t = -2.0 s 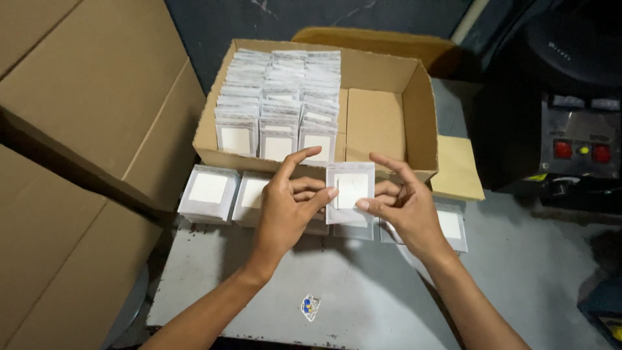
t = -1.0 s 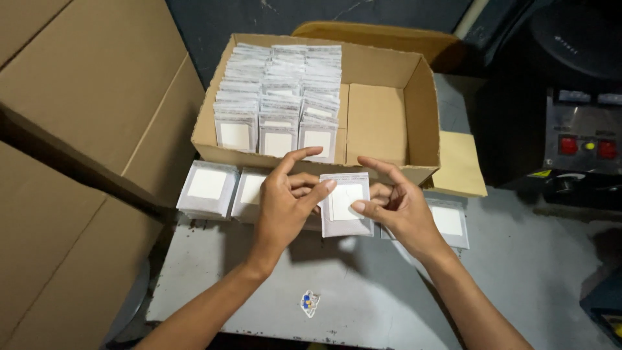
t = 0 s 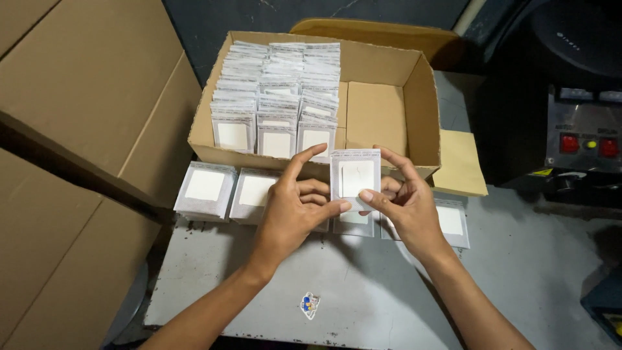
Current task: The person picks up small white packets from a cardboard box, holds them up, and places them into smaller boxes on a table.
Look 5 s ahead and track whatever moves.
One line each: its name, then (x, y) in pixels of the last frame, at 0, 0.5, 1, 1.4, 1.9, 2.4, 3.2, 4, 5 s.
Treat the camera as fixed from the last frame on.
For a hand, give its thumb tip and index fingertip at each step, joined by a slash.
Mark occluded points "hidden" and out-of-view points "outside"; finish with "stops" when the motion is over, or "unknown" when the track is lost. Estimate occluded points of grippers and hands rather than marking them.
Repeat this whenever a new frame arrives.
small bunch of white packets: (356, 179) (349, 176) (343, 170) (340, 167) (357, 183) (348, 178) (351, 194) (355, 192) (320, 211)
left hand: (349, 211)/(324, 148) (342, 201)/(320, 146) (332, 192)/(308, 144) (335, 191)/(308, 142) (348, 206)/(325, 150) (347, 208)/(325, 151) (344, 200)/(321, 147) (331, 187)/(320, 158) (287, 221)/(289, 202)
right hand: (361, 196)/(377, 150) (358, 199)/(374, 150) (360, 201)/(372, 154) (367, 192)/(378, 154) (348, 213)/(363, 160) (371, 189)/(381, 157) (364, 198)/(376, 154) (367, 195)/(386, 172) (334, 212)/(337, 199)

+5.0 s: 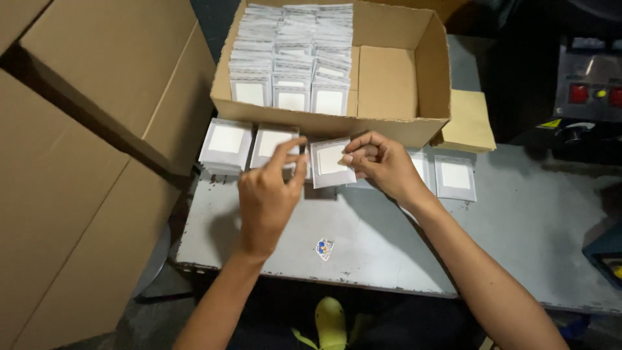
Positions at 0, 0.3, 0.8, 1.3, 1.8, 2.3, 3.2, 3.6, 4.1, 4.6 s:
small bunch of white packets: (332, 162) (329, 158) (322, 160) (322, 159) (316, 152) stops
small bunch of white packets: (329, 101) (329, 101) (329, 101) (329, 101) (329, 101) (329, 101) (329, 104) (339, 98) (364, 85) (407, 121)
left hand: (303, 160)/(305, 142) (304, 191)/(303, 182) (304, 191)/(302, 179) (303, 188)/(302, 177) (301, 189)/(306, 176) (239, 90)/(238, 78) (256, 93)/(252, 77) (254, 94)/(251, 78) (346, 100)/(327, 88) (400, 140)/(383, 133)
right hand: (346, 160)/(348, 149) (339, 156)/(344, 148) (334, 160)/(342, 152) (333, 158)/(343, 154) (339, 162)/(340, 148) (358, 92)/(358, 76) (328, 96)/(343, 91) (341, 93)/(353, 80) (379, 93)/(386, 82) (420, 108)/(422, 108)

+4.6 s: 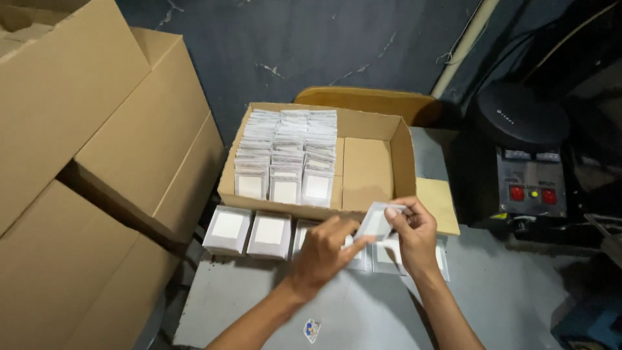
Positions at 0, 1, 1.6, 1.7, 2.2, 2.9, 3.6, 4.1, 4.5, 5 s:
small bunch of white packets: (379, 223) (362, 240) (357, 238) (359, 233) (366, 220) (356, 210) (356, 226) (357, 229) (367, 218) (359, 229)
left hand: (372, 241)/(359, 234) (353, 227)/(351, 229) (341, 217)/(348, 223) (342, 221)/(349, 223) (357, 232)/(348, 226) (353, 230)/(342, 218) (350, 227)/(344, 224) (339, 219)/(344, 225) (355, 241)/(349, 224) (351, 228)/(343, 240)
right hand: (389, 211)/(391, 210) (363, 227)/(360, 229) (365, 226)/(363, 225) (368, 226)/(364, 226) (362, 232)/(366, 219) (373, 225)/(374, 211) (363, 231)/(372, 210) (367, 231)/(362, 226) (370, 224)/(371, 211) (351, 248)/(355, 221)

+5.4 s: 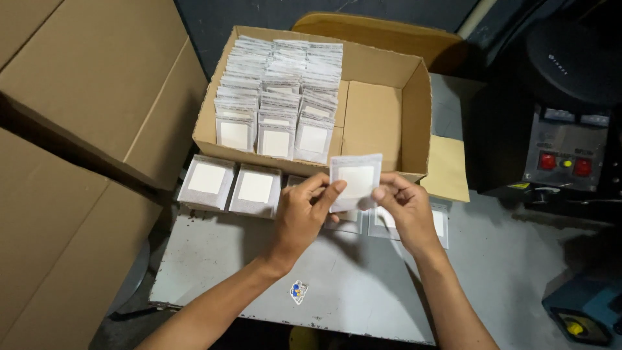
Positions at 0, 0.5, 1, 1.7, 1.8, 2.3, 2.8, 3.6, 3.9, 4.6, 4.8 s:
small bunch of white packets: (355, 182) (373, 199) (360, 208) (362, 214) (362, 212) (364, 202) (363, 187) (361, 181) (360, 179) (367, 198) (360, 190)
left hand: (344, 183)/(338, 200) (338, 185)/(351, 185) (353, 200)/(349, 171) (348, 192)/(355, 196) (348, 191)/(355, 197) (353, 197)/(348, 189) (355, 202)/(338, 163) (347, 192)/(331, 153) (353, 199)/(330, 150) (351, 197)/(337, 156) (345, 189)/(329, 149)
right hand: (367, 189)/(362, 178) (366, 204)/(375, 194) (371, 199)/(380, 165) (362, 193)/(375, 160) (364, 192)/(375, 164) (385, 179)/(388, 156) (372, 190)/(383, 155) (364, 201)/(391, 143) (369, 200)/(390, 142) (367, 211)/(374, 203) (389, 189)/(378, 189)

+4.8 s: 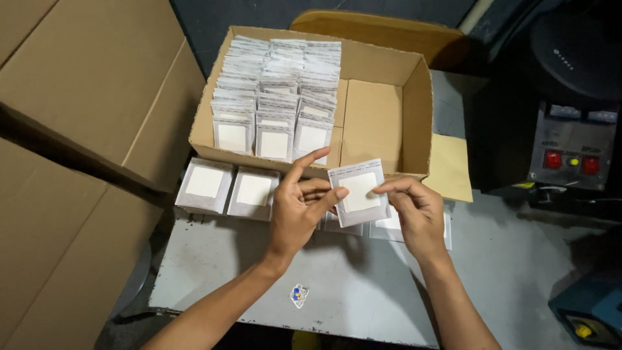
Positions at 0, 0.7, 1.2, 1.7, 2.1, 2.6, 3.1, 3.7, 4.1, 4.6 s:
small bunch of white packets: (360, 192) (361, 196) (353, 199) (352, 179) (354, 180) (360, 192) (342, 173) (363, 190) (363, 197) (372, 184)
left hand: (343, 192)/(327, 151) (350, 192)/(340, 157) (336, 178)/(342, 183) (343, 189)/(337, 180) (347, 188)/(342, 179) (351, 195)/(342, 187) (335, 180)/(329, 177) (345, 186)/(346, 199) (344, 185)/(344, 195) (353, 200)/(349, 185)
right hand: (389, 191)/(378, 191) (365, 199)/(369, 176) (358, 208)/(363, 188) (378, 188)/(385, 177) (375, 188)/(389, 181) (389, 180)/(405, 175) (367, 197)/(384, 184) (368, 198)/(372, 186) (359, 201)/(362, 189) (375, 192)/(382, 180)

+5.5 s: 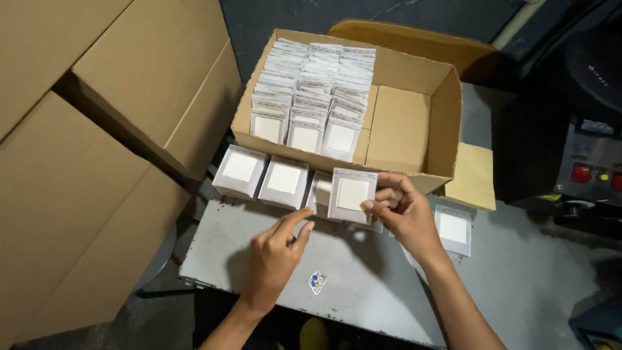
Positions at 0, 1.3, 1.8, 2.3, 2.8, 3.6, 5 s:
small bunch of white packets: (352, 195) (326, 193) stops
right hand: (365, 204)/(375, 182) (340, 204)/(341, 196) (328, 220)/(333, 196) (326, 219)/(326, 204) (362, 200)/(362, 193) (343, 210)/(347, 202) (353, 206)/(348, 196)

